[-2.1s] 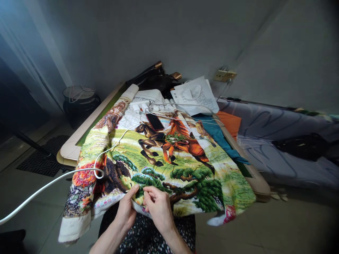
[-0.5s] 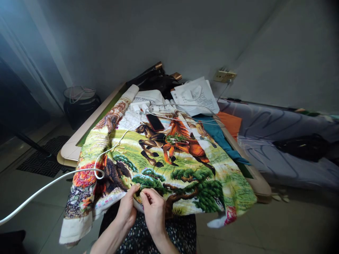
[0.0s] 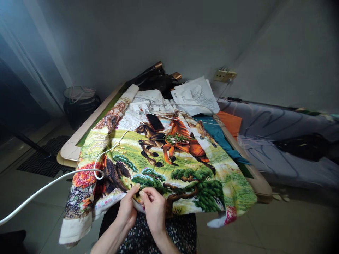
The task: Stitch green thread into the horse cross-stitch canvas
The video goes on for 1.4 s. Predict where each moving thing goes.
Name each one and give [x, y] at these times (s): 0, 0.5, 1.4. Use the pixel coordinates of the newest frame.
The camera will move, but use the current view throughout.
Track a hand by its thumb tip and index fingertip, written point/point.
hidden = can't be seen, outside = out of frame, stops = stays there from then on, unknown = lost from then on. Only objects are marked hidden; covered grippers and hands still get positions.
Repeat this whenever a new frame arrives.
needle with green thread: [140, 192] [144, 184] [147, 190]
right hand: [143, 190]/[140, 194] [147, 177]/[146, 183] [151, 190]/[145, 191]

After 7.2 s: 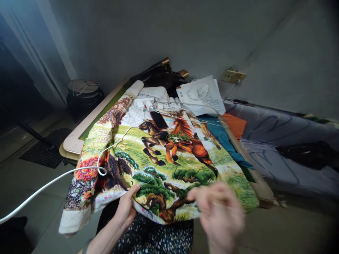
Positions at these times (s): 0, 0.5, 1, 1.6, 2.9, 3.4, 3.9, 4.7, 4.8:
needle with green thread: [189, 196] [176, 186] [217, 192] [146, 187] [144, 184] [146, 188] [208, 189] [146, 187] [145, 187]
right hand: [190, 186]/[189, 200] [193, 186]/[187, 189] [207, 181]/[203, 183] [150, 186]/[143, 187] [147, 185]/[143, 185] [153, 191]/[148, 196] [226, 183]/[222, 184] [151, 188]/[142, 189] [151, 187]/[143, 188]

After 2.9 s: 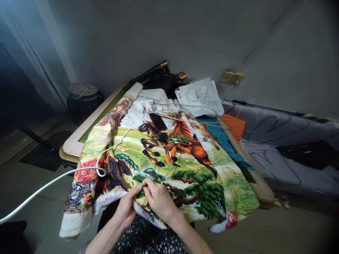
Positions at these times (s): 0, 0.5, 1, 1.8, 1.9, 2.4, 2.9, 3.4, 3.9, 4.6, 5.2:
needle with green thread: [143, 186] [145, 190] [206, 190] [145, 189] [145, 189] stops
right hand: [146, 187]/[142, 187] [152, 193]/[147, 198] [223, 185]/[220, 185] [150, 190]/[142, 191] [150, 189]/[142, 190] [149, 189]/[142, 192] [150, 186]/[143, 187] stops

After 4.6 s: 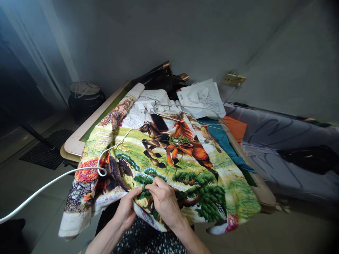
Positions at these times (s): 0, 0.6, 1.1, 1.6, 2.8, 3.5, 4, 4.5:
needle with green thread: [145, 188] [145, 187] [145, 188] [145, 187] [145, 187] [145, 186] [161, 204] hidden
right hand: [151, 188]/[144, 190] [151, 187]/[143, 189] [151, 188]/[143, 189] [151, 186]/[142, 188] [151, 187]/[143, 189] [149, 188]/[144, 189] [156, 204]/[151, 209] unknown

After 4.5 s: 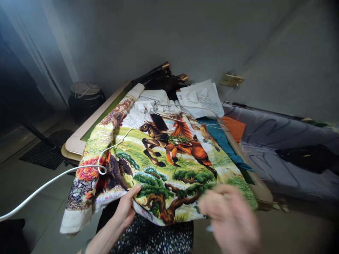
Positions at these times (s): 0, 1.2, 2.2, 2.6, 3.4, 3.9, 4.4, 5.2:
needle with green thread: hidden [146, 186] [145, 186] [145, 185] [146, 184] [154, 190] [150, 188] [145, 186]

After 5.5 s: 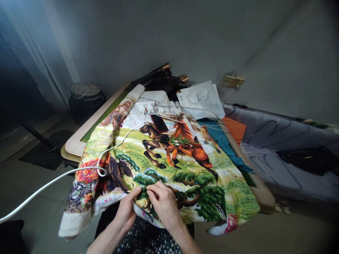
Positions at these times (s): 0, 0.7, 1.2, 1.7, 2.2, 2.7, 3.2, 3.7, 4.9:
needle with green thread: [146, 188] [146, 188] [146, 188] [141, 183] [208, 177] [146, 190] [145, 189] stops
right hand: [151, 189]/[144, 190] [151, 189]/[144, 189] [149, 188]/[144, 191] [147, 180]/[143, 186] [226, 172]/[224, 171] [150, 191]/[143, 189] [149, 190]/[142, 188] [149, 191]/[142, 188] [151, 186]/[143, 188]

